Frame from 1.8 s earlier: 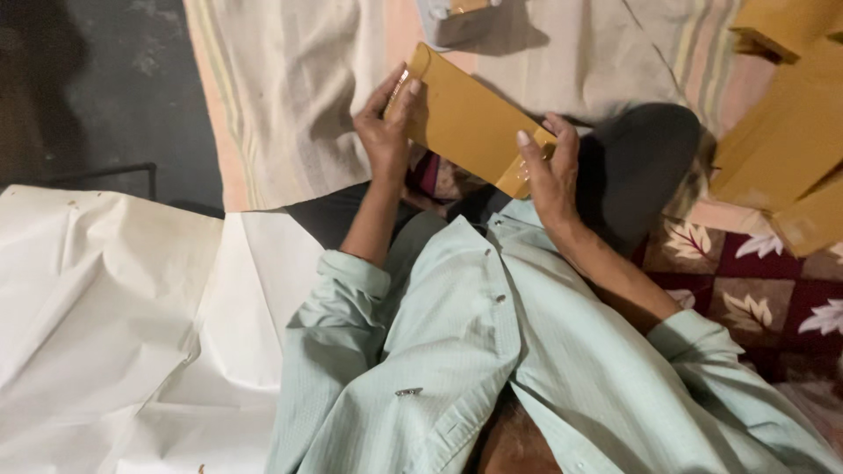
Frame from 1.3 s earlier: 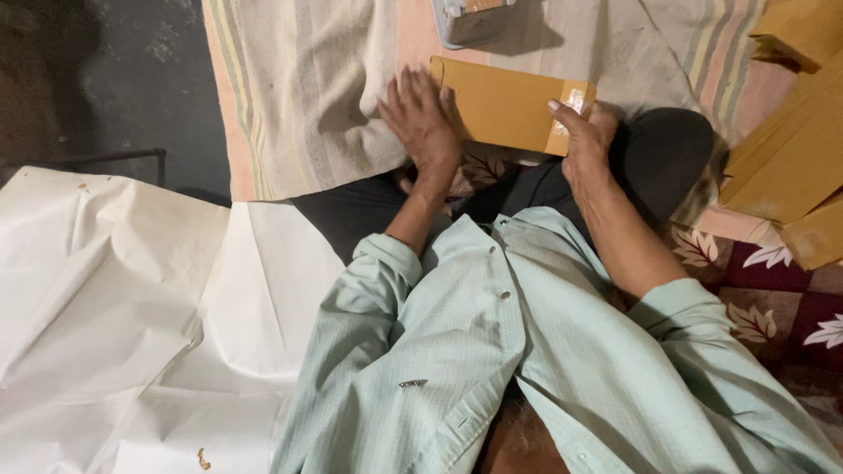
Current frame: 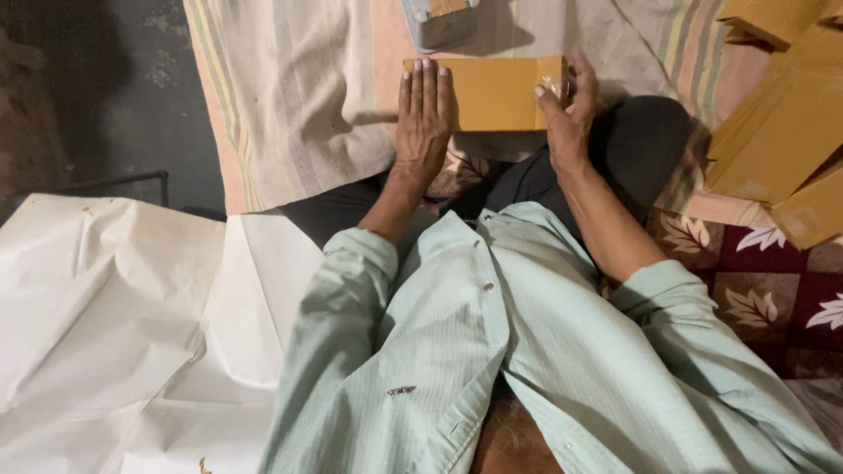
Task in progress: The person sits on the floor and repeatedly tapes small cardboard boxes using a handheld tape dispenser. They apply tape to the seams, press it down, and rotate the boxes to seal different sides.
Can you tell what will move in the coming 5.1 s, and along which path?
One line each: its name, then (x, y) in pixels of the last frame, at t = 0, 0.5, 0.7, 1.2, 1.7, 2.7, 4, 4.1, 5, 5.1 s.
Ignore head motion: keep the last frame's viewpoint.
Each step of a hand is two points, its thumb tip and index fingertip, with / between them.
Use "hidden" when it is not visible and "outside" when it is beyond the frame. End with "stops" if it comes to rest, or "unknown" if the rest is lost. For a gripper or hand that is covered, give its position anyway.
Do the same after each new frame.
left hand: (432, 110)/(440, 67) (432, 98)/(451, 60) (423, 97)/(444, 54) (428, 100)/(431, 75) (436, 106)/(449, 69) (458, 150)/(456, 49) (452, 146)/(464, 48) stops
right hand: (541, 95)/(571, 56) (551, 134)/(529, 79) (550, 143)/(533, 85) (559, 109)/(542, 73) (554, 99)/(531, 92) (559, 77)/(558, 62) (558, 84)/(550, 68) (558, 77)/(554, 51) (549, 65)/(548, 35) (554, 67)/(545, 35)

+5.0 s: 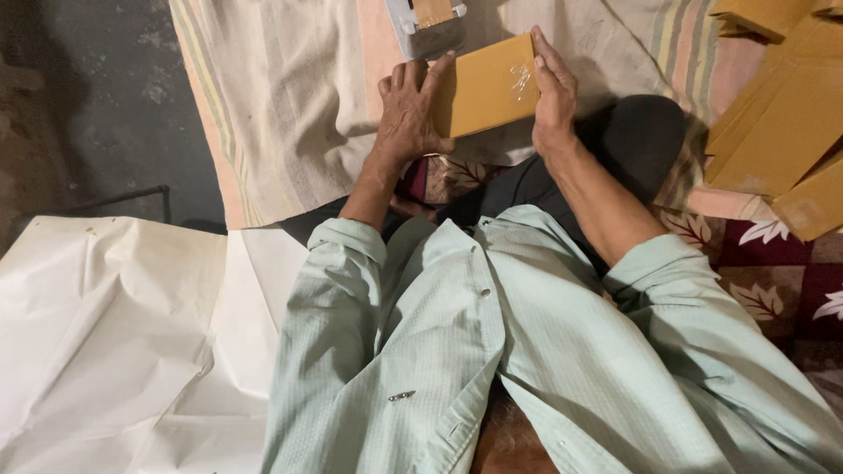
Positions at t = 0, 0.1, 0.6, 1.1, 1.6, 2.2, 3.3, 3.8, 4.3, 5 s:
small yellow-brown cardboard box: (477, 88) (473, 89) (463, 93) (464, 88) (461, 97) (456, 90) stops
left hand: (446, 149)/(449, 54) (445, 149)/(449, 54) (463, 141)/(404, 69) (447, 124)/(407, 70) (425, 111)/(383, 76) (439, 134)/(382, 94) (458, 129)/(401, 69) (436, 148)/(392, 62) (411, 108)/(393, 61) (399, 116)/(395, 71)
right hand: (538, 63)/(537, 33) (543, 65)/(534, 33) (497, 88)/(508, 39) (485, 124)/(496, 37) (500, 79)/(529, 33) (502, 69)/(513, 31) (501, 62)/(507, 28) (501, 61)/(511, 20) (437, 156)/(454, 87) (477, 127)/(494, 37)

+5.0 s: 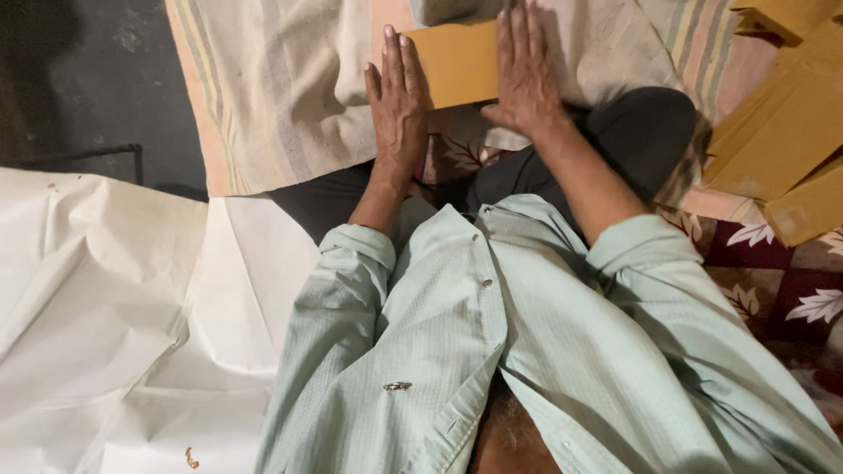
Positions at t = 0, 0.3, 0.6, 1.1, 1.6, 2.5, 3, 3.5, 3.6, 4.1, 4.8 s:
left hand: (400, 91)/(401, 40) (421, 81)/(403, 33) (438, 131)/(401, 43) (447, 139)/(415, 53) (437, 121)/(438, 53) (416, 76)/(410, 30) (423, 95)/(394, 44) (460, 124)/(429, 38) (449, 128)/(425, 32) (448, 122)/(415, 27) (448, 125)/(384, 39)
right hand: (480, 109)/(507, 13) (482, 100)/(508, 11) (482, 100)/(508, 14) (488, 100)/(507, 19) (489, 102)/(508, 15) (478, 103)/(482, 25) (514, 76)/(537, 29) (506, 35)/(520, 13) (493, 37)/outside (460, 114)/(509, 20) (475, 117)/(512, 20)

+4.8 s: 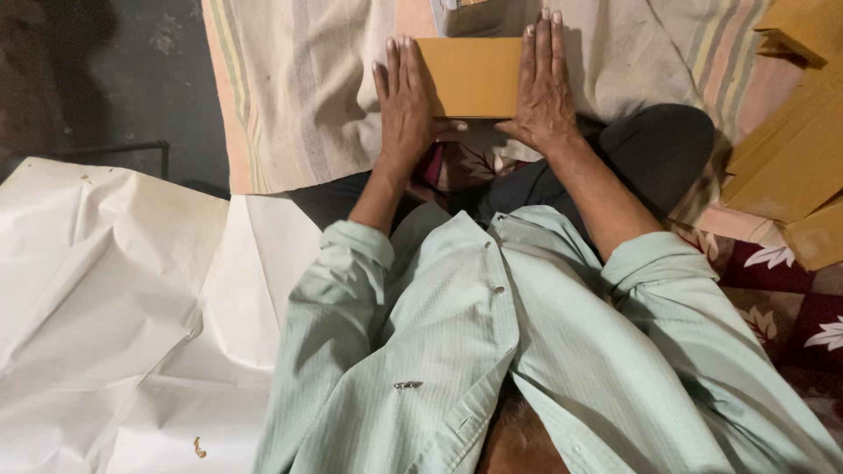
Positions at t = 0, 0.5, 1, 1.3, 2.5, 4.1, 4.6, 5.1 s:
left hand: (464, 130)/(406, 44) (447, 138)/(410, 100) (520, 96)/(518, 35) (497, 110)/(509, 56) (412, 104)/(436, 47) (469, 146)/(459, 169) (478, 145)/(457, 165) (458, 147)/(446, 172)
right hand: (490, 124)/(532, 30) (484, 112)/(537, 30) (520, 97)/(532, 33) (514, 95)/(536, 32) (534, 103)/(516, 49) outside unknown

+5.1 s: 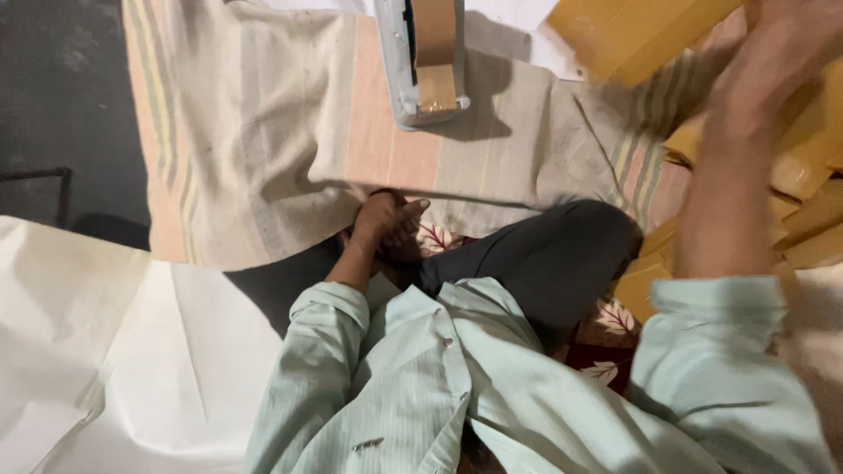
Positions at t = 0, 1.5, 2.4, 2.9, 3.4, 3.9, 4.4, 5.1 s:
small yellow-brown cardboard box: (652, 24) (454, 235) (462, 256) (466, 267) (459, 214) (454, 201) (459, 188) (462, 189)
left hand: (425, 202)/(412, 225) (408, 167)/(422, 161) (457, 197)/(463, 184) (456, 225)/(470, 215) (473, 172)/(433, 127) (464, 153)/(453, 124) (462, 139)/(449, 114) (462, 144)/(448, 110)
right hand: (707, 21)/(736, 4) (470, 202)/(474, 161) (480, 183)/(489, 166) (483, 196)/(478, 188) (479, 149)/(480, 137) (504, 121)/(510, 121) (460, 56)/(473, 44) (470, 117)/(476, 139)

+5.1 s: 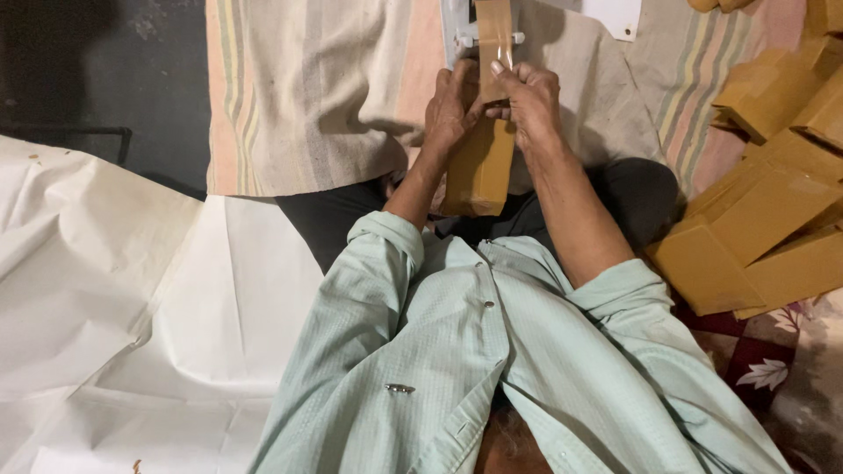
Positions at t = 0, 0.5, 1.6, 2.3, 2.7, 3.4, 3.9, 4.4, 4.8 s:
small yellow-brown cardboard box: (481, 147) (483, 154) (485, 150) (481, 168) (477, 168) (474, 166) (473, 171) (470, 122) (470, 107)
left hand: (484, 102)/(473, 65) (483, 105)/(465, 57) (485, 129)/(489, 82) (476, 137)/(485, 109) (484, 126)/(486, 107) (478, 156)/(482, 105) (472, 164)/(478, 108) (444, 118)/(403, 101) (428, 86)/(419, 65)
right hand: (497, 65)/(501, 88) (493, 77)/(492, 90) (496, 92)/(494, 109) (489, 133)/(487, 139) (478, 145)/(480, 150) (477, 120)/(509, 118) (474, 157)/(508, 124) (520, 125)/(543, 106) (512, 117)/(532, 92)

